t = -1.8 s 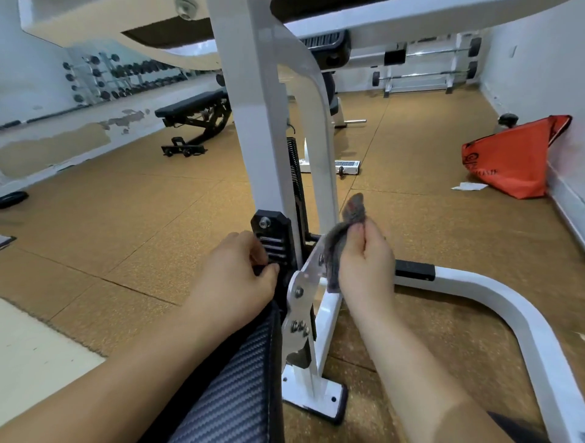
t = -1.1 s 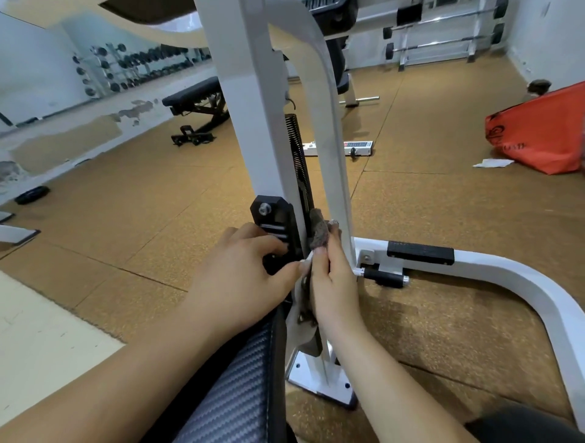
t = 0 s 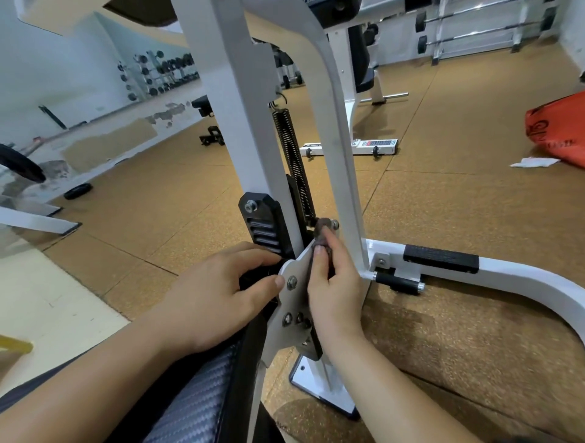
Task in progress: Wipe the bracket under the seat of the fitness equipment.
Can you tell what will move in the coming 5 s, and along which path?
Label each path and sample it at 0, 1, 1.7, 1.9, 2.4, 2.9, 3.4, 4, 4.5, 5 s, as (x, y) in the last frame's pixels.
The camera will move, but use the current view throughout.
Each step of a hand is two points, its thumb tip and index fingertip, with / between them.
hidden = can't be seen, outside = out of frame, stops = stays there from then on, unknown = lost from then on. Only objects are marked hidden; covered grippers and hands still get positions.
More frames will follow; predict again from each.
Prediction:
gray cleaning cloth: (321, 236) (303, 272) (310, 290) (305, 288) (281, 318) (299, 310) (292, 297) (321, 288) (312, 298) (328, 298)
left hand: (284, 273)/(288, 253) (272, 272)/(285, 258) (272, 273)/(283, 260) (271, 274)/(284, 261) (271, 273)/(283, 262) (273, 270)/(282, 258) (260, 273)/(281, 257) (261, 278)/(269, 279) (266, 279)/(271, 283) (273, 276)/(297, 263)
right hand: (320, 246)/(326, 222) (290, 296)/(305, 260) (313, 286)/(303, 275) (309, 301)/(313, 267) (271, 356)/(277, 312) (298, 319)/(288, 312) (283, 324)/(290, 293) (320, 296)/(328, 276) (320, 293)/(328, 273) (339, 274)/(342, 259)

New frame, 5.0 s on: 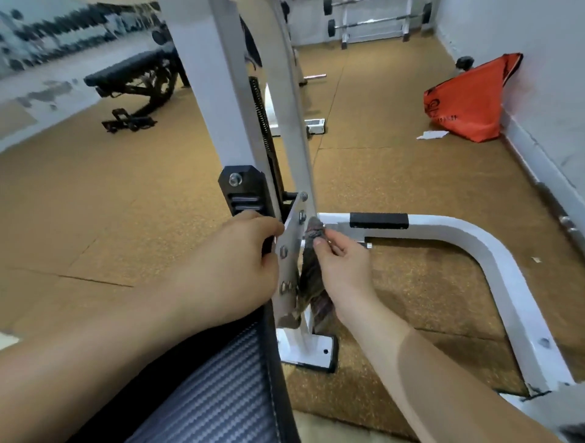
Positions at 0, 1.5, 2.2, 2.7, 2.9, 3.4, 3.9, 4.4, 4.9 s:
gray cleaning cloth: (311, 263) (303, 266) (308, 284) (309, 291) (307, 286) (310, 294) (310, 237) (312, 196) (301, 245)
left hand: (271, 246)/(290, 231) (272, 230)/(280, 220) (276, 231)/(282, 223) (280, 233)/(281, 223) (273, 234)/(280, 221) (275, 233)/(281, 221) (277, 231)/(282, 221) (271, 232)/(278, 215) (289, 235)/(280, 193)
right hand: (318, 239)/(317, 225) (292, 267)/(291, 254) (308, 295)/(299, 282) (305, 300)/(292, 301) (301, 287)/(286, 292) (309, 301)/(295, 298) (304, 244)/(293, 240) (303, 197)/(293, 182) (308, 193)/(284, 214)

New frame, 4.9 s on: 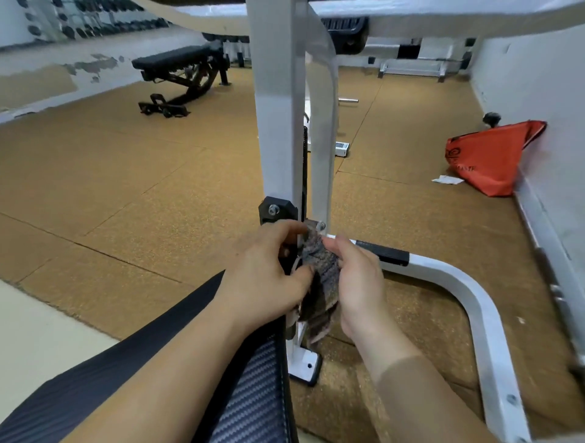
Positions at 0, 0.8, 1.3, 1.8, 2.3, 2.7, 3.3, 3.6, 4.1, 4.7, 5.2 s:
gray cleaning cloth: (319, 276) (239, 208) hidden outside (14, 198) (186, 232) (248, 259) (246, 257) (254, 256) (248, 239) (264, 220)
left hand: (311, 266)/(310, 229) (235, 177)/(236, 161) unknown
right hand: (333, 233)/(310, 247) (292, 165)/(277, 187) outside (12, 98)/outside (125, 212)/(134, 230) (230, 253)/(241, 274) (235, 252)/(236, 268) (263, 241)/(261, 271) (266, 237)/(256, 271) (250, 227)/(250, 257) (242, 234)/(262, 230)

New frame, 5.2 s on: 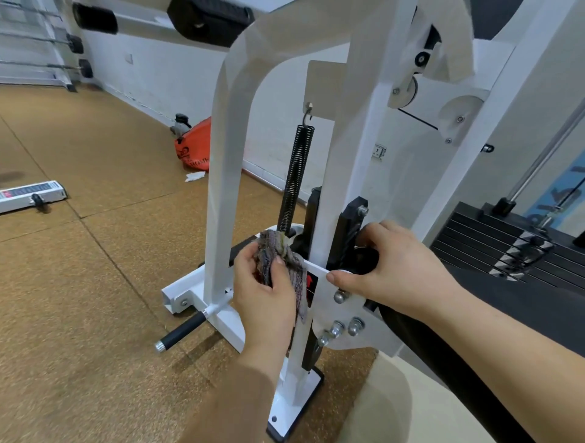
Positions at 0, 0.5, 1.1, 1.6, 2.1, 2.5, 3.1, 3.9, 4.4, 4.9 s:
gray cleaning cloth: (282, 261) (283, 281) (281, 287) (300, 291) (295, 310) (323, 302) (393, 370) (326, 342) (394, 373) (312, 210)
left hand: (276, 257)/(265, 242) (269, 274)/(266, 264) (275, 284)/(275, 276) (310, 293)/(308, 297) (312, 313)/(311, 324) (338, 313)/(339, 316) (374, 345)/(370, 344) (332, 348)/(329, 344) (378, 353)/(386, 355) (304, 206)/(297, 198)
right hand: (329, 275)/(354, 245) (327, 273)/(354, 255) (326, 274)/(358, 271) (365, 306)/(361, 257) (368, 302)/(360, 264) (375, 284)/(365, 263) (383, 282)/(394, 274) (398, 284)/(396, 260) (398, 284)/(399, 258) (385, 262)/(402, 276)

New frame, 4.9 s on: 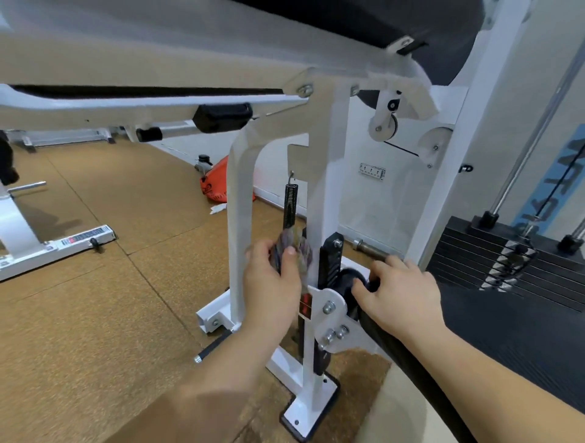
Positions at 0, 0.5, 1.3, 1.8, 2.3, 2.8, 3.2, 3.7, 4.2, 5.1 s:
gray cleaning cloth: (294, 248) (320, 206) (320, 156) (327, 128) (308, 155) (304, 181) (298, 133) (267, 130) (272, 142) (250, 133)
left hand: (288, 245)/(284, 240) (308, 203)/(305, 192) (304, 153)/(301, 139) (315, 124)/(310, 112) (304, 166)/(302, 154) (295, 180)/(296, 179) (288, 130)/(284, 111) (267, 149)/(257, 120) (280, 160)/(265, 128) (262, 142)/(243, 118)
right hand: (355, 279)/(372, 289) (360, 275)/(371, 282) (357, 275)/(371, 283) (358, 273)/(371, 280) (360, 276)/(374, 283) (357, 276)/(373, 283) (358, 275)/(372, 278) (356, 272)/(370, 277) (345, 286)/(360, 285) (338, 277)/(367, 288)

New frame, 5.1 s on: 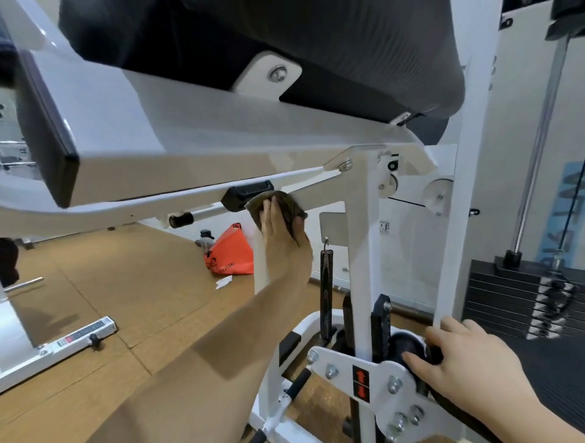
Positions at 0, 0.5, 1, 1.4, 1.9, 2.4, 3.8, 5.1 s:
gray cleaning cloth: (282, 208) (286, 206) (294, 206) (308, 213) (267, 219) (265, 274) (386, 386) (368, 426)
left hand: (295, 215)/(273, 195) (303, 221)/(284, 199) (305, 225)/(293, 195) (316, 238)/(305, 208) (274, 222)/(280, 217) (274, 288)/(265, 269) (390, 401)/(393, 381) (370, 427)/(366, 407)
right hand: (401, 347)/(436, 356) (396, 351)/(420, 329) (341, 287)/(367, 277) (353, 293)/(377, 273) (353, 290)/(376, 272) (351, 291)/(375, 273) (396, 323)/(414, 348) outside

